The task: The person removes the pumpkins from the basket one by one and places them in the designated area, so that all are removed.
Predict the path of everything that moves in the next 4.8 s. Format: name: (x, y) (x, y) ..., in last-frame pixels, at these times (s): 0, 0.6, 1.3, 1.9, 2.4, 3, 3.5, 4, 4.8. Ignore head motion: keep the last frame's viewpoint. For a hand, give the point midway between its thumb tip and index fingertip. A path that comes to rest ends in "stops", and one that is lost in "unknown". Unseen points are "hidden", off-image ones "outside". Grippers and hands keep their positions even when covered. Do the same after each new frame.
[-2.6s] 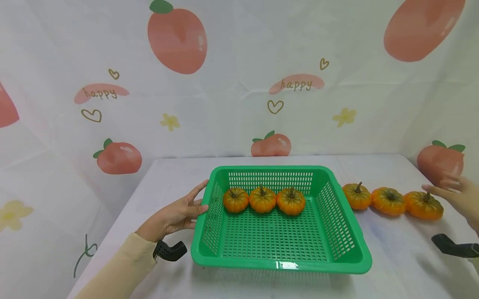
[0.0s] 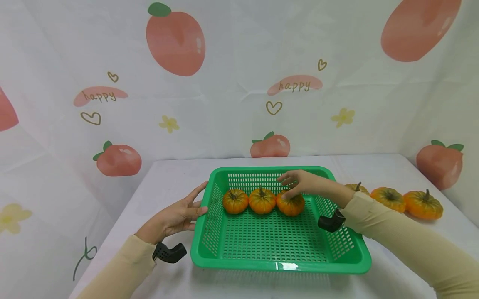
small orange pumpkin: (290, 203) (290, 205) (290, 207) (290, 205) (291, 193) (302, 179) (322, 171) (342, 173) (364, 184)
right hand: (278, 190) (281, 204) (283, 209) (282, 205) (284, 193) (297, 177) (317, 169) (339, 169) (364, 179)

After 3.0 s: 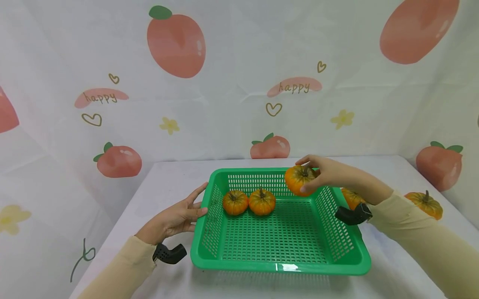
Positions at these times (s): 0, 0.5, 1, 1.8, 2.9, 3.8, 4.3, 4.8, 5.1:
small orange pumpkin: (302, 180) (321, 172) (341, 174) (363, 185) (364, 220) (366, 227) stops
right hand: (297, 178) (316, 170) (338, 170) (363, 180) (363, 215) (363, 223) stops

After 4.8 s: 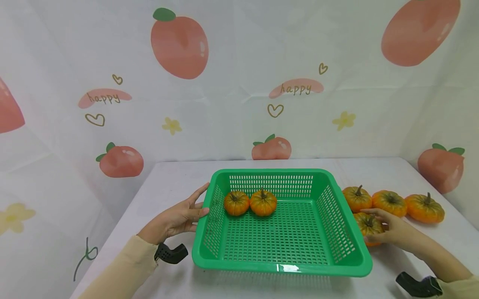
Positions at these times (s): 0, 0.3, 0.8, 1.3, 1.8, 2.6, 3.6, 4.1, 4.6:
right hand: (365, 225) (364, 224) (364, 224) (365, 222) (371, 213) (352, 169) (271, 179) (258, 192) (258, 197)

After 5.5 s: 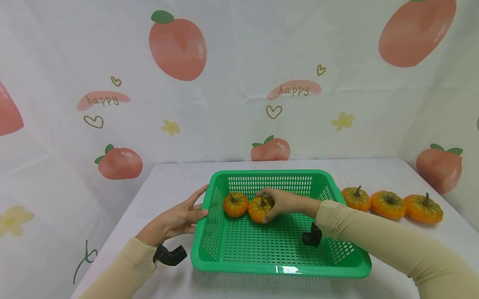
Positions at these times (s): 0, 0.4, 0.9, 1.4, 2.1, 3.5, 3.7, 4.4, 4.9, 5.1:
small orange pumpkin: (261, 209) (262, 210) (263, 210) (265, 198) (278, 176) (331, 168) (340, 172) (361, 181) (375, 194) (382, 201)
right hand: (258, 211) (257, 211) (259, 211) (261, 200) (274, 177) (328, 167) (338, 170) (361, 179) (377, 191) (384, 197)

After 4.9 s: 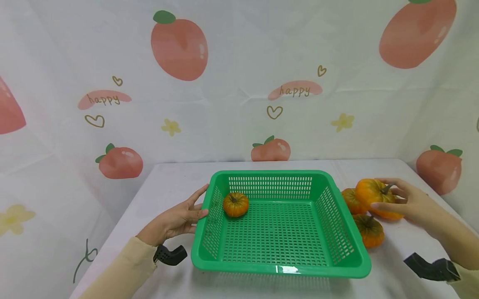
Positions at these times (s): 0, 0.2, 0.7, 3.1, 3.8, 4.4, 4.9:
small orange pumpkin: (375, 194) (382, 202) (395, 215) (403, 236) stops
right hand: (377, 192) (384, 198) (400, 211) (405, 236) (405, 236) (405, 236) (405, 229)

